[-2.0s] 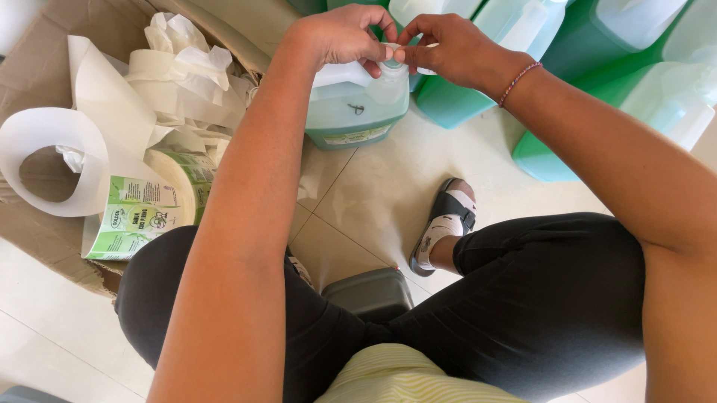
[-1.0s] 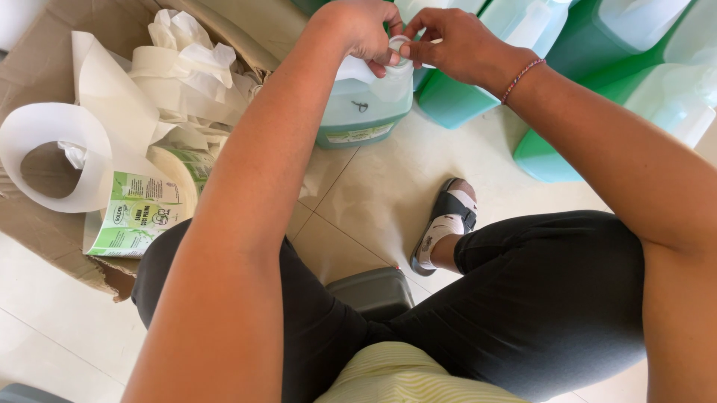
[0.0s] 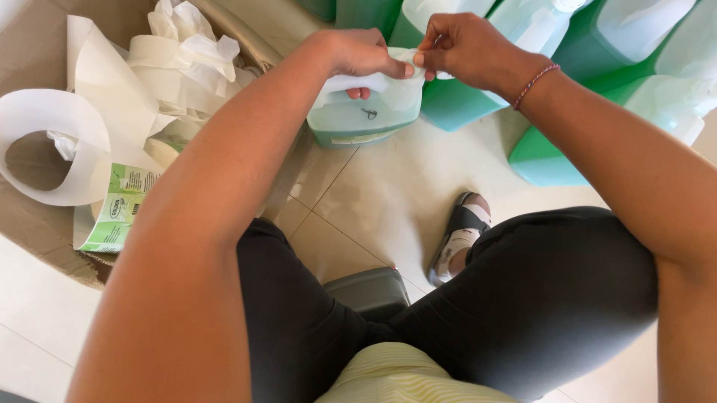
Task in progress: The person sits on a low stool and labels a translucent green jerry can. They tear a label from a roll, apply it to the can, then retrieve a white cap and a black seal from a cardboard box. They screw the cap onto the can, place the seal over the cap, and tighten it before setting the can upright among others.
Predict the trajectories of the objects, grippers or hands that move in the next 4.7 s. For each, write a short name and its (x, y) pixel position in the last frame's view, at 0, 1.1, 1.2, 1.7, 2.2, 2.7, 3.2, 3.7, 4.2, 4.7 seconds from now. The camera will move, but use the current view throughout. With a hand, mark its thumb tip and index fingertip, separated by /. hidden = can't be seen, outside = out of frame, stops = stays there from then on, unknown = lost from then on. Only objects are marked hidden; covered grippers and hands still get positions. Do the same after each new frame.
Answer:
translucent jerry can of green liquid with a black mark: (365, 103) (382, 126) (382, 127) (388, 116) (403, 128) (400, 131) (390, 133) (391, 112) (380, 106) (381, 108)
white screw cap: (444, 75) hidden hidden hidden hidden hidden hidden hidden (471, 86) hidden
translucent round plug seal: (408, 57) (446, 108) (447, 108) (449, 83) (468, 102) (464, 105) (454, 106) (444, 73) (429, 66) (429, 63)
left hand: (412, 76)/(382, 71) (445, 126)/(445, 94) (450, 125)/(448, 94) (447, 99)/(446, 79) (463, 117)/(465, 93) (459, 124)/(461, 97) (454, 121)/(449, 101) (431, 76)/(439, 73) (414, 65)/(425, 57) (419, 65)/(422, 55)
right hand: (418, 62)/(429, 62) (454, 114)/(474, 120) (455, 114)/(473, 119) (454, 84)/(462, 83) (472, 98)/(485, 105) (460, 106)/(479, 110) (459, 105)/(466, 112) (441, 74)/(459, 77) (446, 52)/(443, 57) (431, 78)/(433, 57)

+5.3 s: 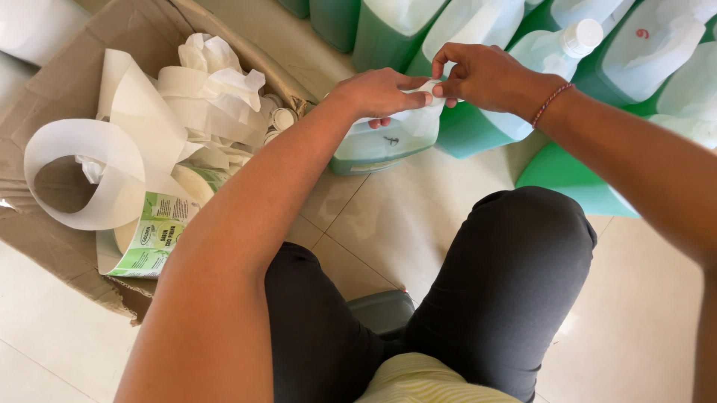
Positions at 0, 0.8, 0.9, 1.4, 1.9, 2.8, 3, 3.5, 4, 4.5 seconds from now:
translucent jerry can of green liquid with a black mark: (387, 132) (388, 133) (385, 132) (372, 125) (376, 119) (348, 131) (342, 133) (345, 133) (340, 133) (351, 132)
white screw cap: hidden (469, 99) (462, 100) (446, 107) (448, 106) hidden hidden hidden (412, 128) (425, 132)
translucent round plug seal: (431, 90) (438, 90) (432, 89) (414, 81) (417, 84) hidden hidden hidden hidden hidden
left hand: (431, 103)/(429, 80) (441, 105)/(438, 91) (438, 99)/(433, 86) (414, 88)/(411, 75) (432, 57)/(409, 30) (433, 66)/(411, 101) (436, 81)/(413, 109) (439, 82)/(426, 96) (438, 69)/(430, 78) (455, 69)/(444, 82)
right hand: (435, 90)/(440, 82) (441, 94)/(453, 93) (434, 92)/(446, 90) (420, 86)/(425, 82) (425, 87)/(424, 80) (397, 148)/(402, 114) (388, 160)/(388, 122) (375, 148)/(377, 124) (400, 103)/(393, 111) (412, 103)/(401, 108)

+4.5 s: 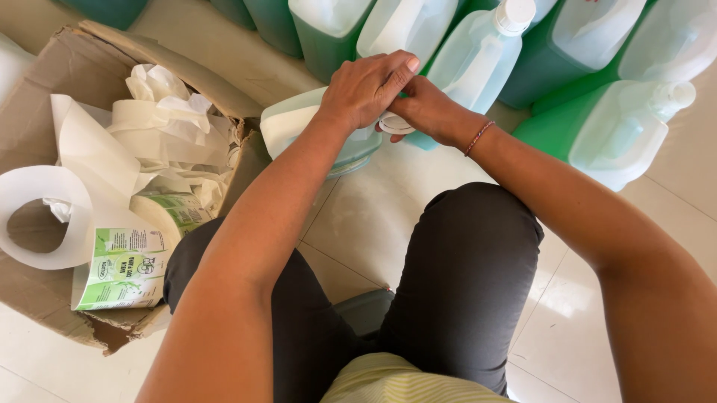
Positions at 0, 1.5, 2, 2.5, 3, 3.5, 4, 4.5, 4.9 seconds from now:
translucent jerry can of green liquid with a black mark: (318, 132) (338, 128) (343, 131) (341, 131) (334, 133) (337, 129) (351, 132) stops
white screw cap: (395, 124) (403, 110) (405, 112) (408, 118) (408, 126) (428, 102) (444, 106) (462, 100) (464, 98)
translucent round plug seal: hidden (373, 88) (377, 86) (376, 86) (379, 89) (390, 85) (412, 89) stops
left hand: (412, 58)/(410, 72) (380, 84)/(372, 71) (379, 94)/(375, 80) (379, 96)/(375, 79) (379, 99)/(377, 84) (389, 93)/(386, 84) (412, 97)/(413, 91) (415, 100)/(416, 90) (416, 101)/(417, 91)
right hand: (378, 96)/(369, 103) (383, 85)/(375, 83) (382, 78)/(379, 82) (382, 80)/(377, 88) (372, 102)/(369, 93) (389, 100)/(398, 99) (410, 108)/(424, 106) (421, 99)/(436, 113) (419, 95)/(436, 112)

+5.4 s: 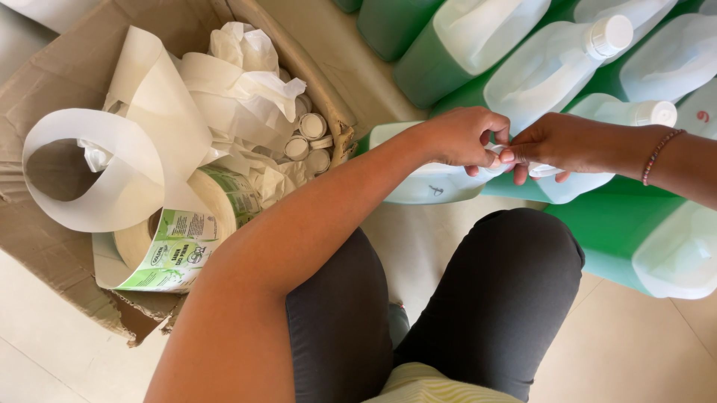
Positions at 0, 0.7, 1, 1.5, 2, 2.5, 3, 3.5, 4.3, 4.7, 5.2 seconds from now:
translucent jerry can of green liquid with a black mark: (428, 177) (425, 166) (424, 170) (424, 171) (423, 169) (429, 171) (429, 172) (430, 174) (411, 152) (409, 149) (420, 164)
white screw cap: (544, 170) (525, 156) (525, 153) hidden hidden hidden (526, 162) hidden hidden hidden (517, 146)
translucent round plug seal: (497, 151) (491, 137) (493, 137) (490, 141) (489, 138) (491, 144) (493, 145) (492, 147) (462, 111) (463, 106) (477, 133)
left hand: (499, 165)/(498, 153) (482, 135)/(487, 134) (490, 137)/(484, 136) (487, 140)/(482, 137) (484, 138)/(482, 133) (504, 154)/(487, 141) (487, 150)/(488, 138) (491, 151)/(491, 142) (455, 108)/(461, 98) (451, 105)/(457, 95) (467, 133)/(472, 126)
right hand: (499, 155)/(508, 171) (490, 146)/(497, 153) (495, 147)/(501, 153) (491, 149)/(497, 153) (491, 144)/(504, 148) (495, 148)/(506, 153) (491, 161)/(508, 162) (492, 160)/(501, 158) (459, 127)/(477, 124) (471, 112)/(480, 114) (483, 137)/(502, 142)

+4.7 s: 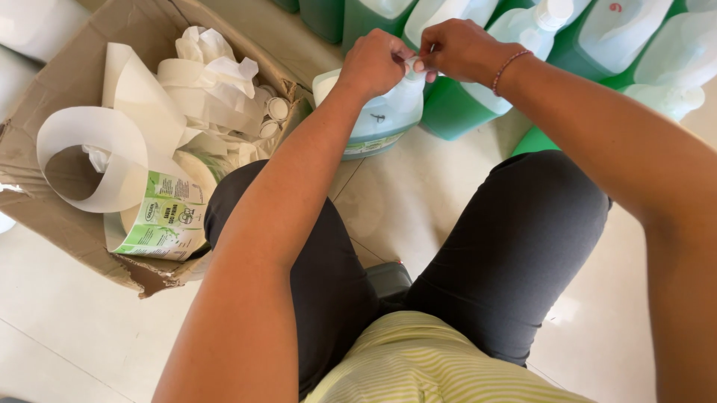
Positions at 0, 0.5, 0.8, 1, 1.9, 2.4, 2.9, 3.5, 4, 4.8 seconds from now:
translucent jerry can of green liquid with a black mark: (374, 114) (384, 124) (381, 127) (381, 127) (384, 123) (382, 120) (379, 119) (378, 119) (377, 123) (381, 124)
white screw cap: hidden (465, 86) (465, 94) (458, 97) (467, 99) (457, 93) (443, 93) (426, 93) (420, 95) hidden
translucent round plug seal: (413, 64) (429, 83) (432, 92) (429, 91) (434, 89) (429, 81) (422, 81) hidden hidden (426, 86)
left hand: (403, 66)/(408, 56) (420, 85)/(424, 79) (423, 90)/(427, 86) (419, 85)/(425, 83) (416, 83)/(427, 80) (414, 74)/(423, 71) (407, 74)/(415, 74) (402, 80)/(412, 78) (398, 80)/(409, 78) (408, 76)/(421, 75)
right hand: (419, 66)/(429, 66) (433, 84)/(452, 86) (432, 90)/(451, 91) (428, 86)/(447, 87) (436, 100)/(450, 90) (430, 92)/(441, 81) (436, 88)/(432, 81) (431, 89)/(423, 72) (427, 91)/(419, 72) (434, 86)/(445, 93)

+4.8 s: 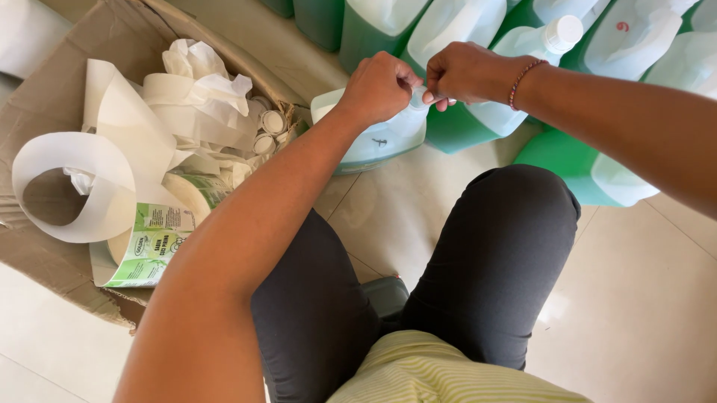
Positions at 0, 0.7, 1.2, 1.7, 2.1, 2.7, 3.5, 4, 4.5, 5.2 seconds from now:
translucent jerry can of green liquid with a black mark: (375, 132) (377, 130) (379, 130) (380, 129) (379, 132) (374, 130) (362, 125) stops
translucent round plug seal: (420, 93) (421, 92) (423, 88) (427, 91) (423, 91) (414, 84) (361, 50) (265, 89) (281, 113) hidden
left hand: (402, 84)/(415, 82) (405, 87)/(417, 83) (418, 92)/(419, 83) (417, 92)/(417, 83) (418, 99)/(415, 86) (416, 88)/(407, 83) (345, 36)/(347, 34) (247, 78)/(264, 75) (269, 101)/(287, 103) (212, 166)/(197, 155)
right hand: (428, 93)/(439, 101) (426, 101)/(440, 92) (434, 90)/(442, 92) (428, 101)/(443, 96) (428, 102)/(442, 96) (425, 78)/(430, 89) (399, 66)/(406, 72) (394, 40)/(403, 58) (302, 86)/(305, 85) (241, 141)/(246, 134)

